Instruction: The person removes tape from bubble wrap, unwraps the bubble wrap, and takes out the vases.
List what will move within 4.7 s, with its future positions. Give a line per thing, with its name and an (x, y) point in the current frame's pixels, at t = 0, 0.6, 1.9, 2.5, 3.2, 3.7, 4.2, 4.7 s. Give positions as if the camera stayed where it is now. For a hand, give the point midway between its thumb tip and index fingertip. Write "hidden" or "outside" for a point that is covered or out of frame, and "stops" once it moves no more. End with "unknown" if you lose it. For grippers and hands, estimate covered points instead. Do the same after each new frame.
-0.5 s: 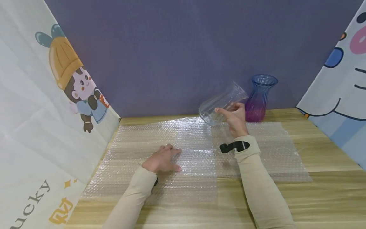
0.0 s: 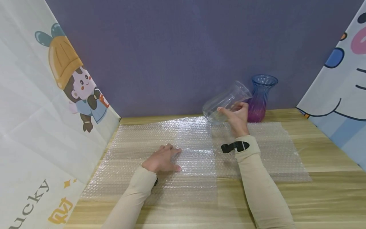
clear glass vase: (226, 103) (230, 102) (232, 101) (234, 101) (234, 101) (233, 103) (233, 104) (230, 104)

